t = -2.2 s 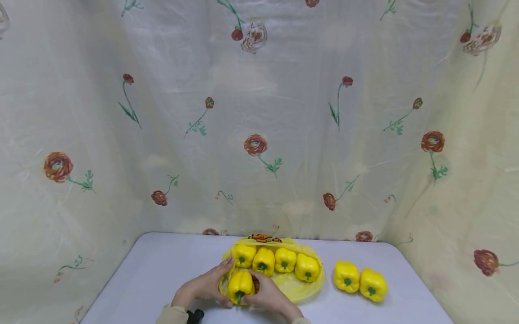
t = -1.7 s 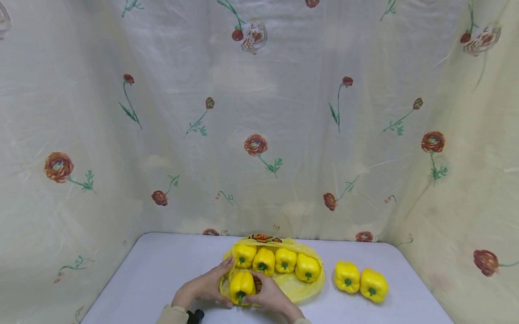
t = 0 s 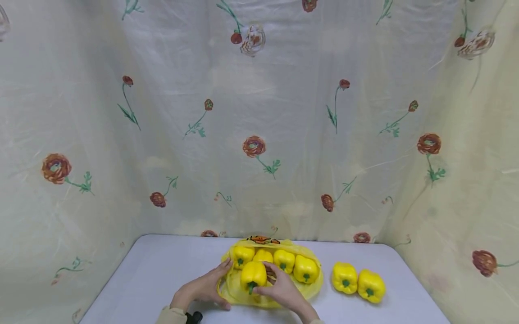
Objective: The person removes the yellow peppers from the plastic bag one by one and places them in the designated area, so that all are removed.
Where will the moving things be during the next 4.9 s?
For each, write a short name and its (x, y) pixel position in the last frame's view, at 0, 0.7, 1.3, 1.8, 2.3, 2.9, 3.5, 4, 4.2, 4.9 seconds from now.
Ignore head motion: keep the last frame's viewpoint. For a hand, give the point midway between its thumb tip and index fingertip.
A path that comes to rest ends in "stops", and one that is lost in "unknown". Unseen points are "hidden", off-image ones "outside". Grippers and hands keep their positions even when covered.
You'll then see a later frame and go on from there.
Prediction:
yellow bell pepper: (254, 276) (277, 270) (305, 280) (321, 283) (336, 293) (343, 302) stops
right hand: (262, 267) (285, 259) (310, 269) (325, 273) (338, 282) (345, 291) stops

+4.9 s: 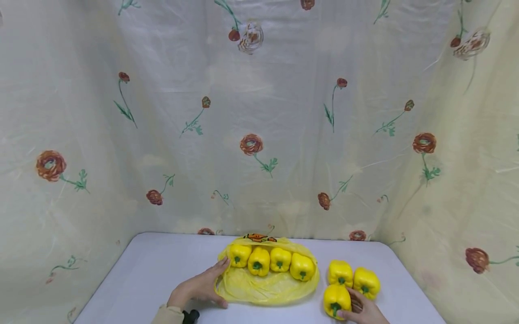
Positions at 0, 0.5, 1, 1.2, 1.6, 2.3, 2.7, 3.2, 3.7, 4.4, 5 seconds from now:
right hand: (340, 291) (341, 286) (341, 277) (339, 274) (332, 267) (313, 260) (304, 256) (294, 252) (290, 246) (296, 246) (298, 248)

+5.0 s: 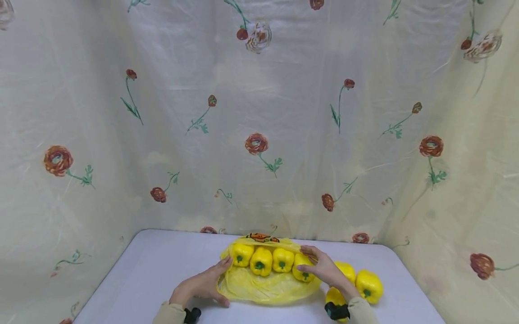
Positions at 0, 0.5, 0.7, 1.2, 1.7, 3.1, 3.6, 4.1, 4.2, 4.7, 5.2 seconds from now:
right hand: (301, 249) (303, 252) (303, 253) (304, 253) (306, 254) (305, 265) (306, 266) (305, 266) stops

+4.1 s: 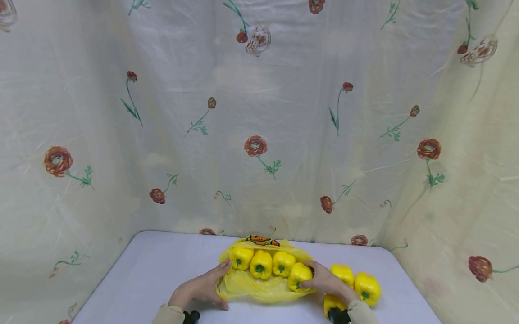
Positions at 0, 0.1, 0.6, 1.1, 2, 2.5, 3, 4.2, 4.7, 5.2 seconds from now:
yellow bell pepper: (301, 277) (301, 277) (300, 277) (300, 276) (304, 271) (310, 270) (321, 273) (363, 292) (372, 305) (370, 311)
right hand: (304, 268) (304, 268) (302, 265) (302, 264) (304, 260) (309, 259) (318, 261) (358, 277) (368, 288) (367, 294)

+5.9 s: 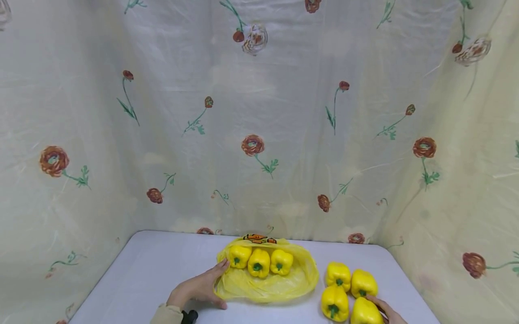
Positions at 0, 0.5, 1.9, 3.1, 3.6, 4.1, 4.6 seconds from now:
right hand: (364, 300) (364, 299) (358, 283) (323, 265) (310, 260) (298, 252) (289, 249)

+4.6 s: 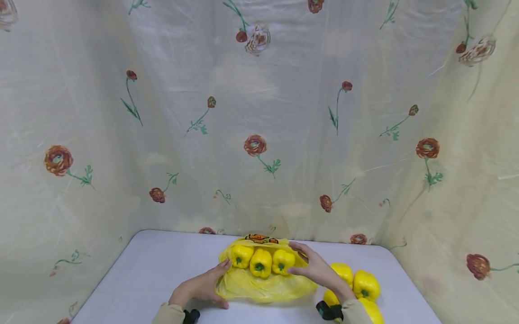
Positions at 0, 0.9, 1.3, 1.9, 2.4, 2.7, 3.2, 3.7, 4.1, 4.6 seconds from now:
yellow bell pepper: (260, 264) (260, 264) (260, 264) (261, 262) (261, 263) (260, 263) (259, 269) (258, 272) stops
right hand: (291, 249) (276, 248) (272, 248) (268, 248) (267, 250) (265, 252) (263, 257) (261, 259) stops

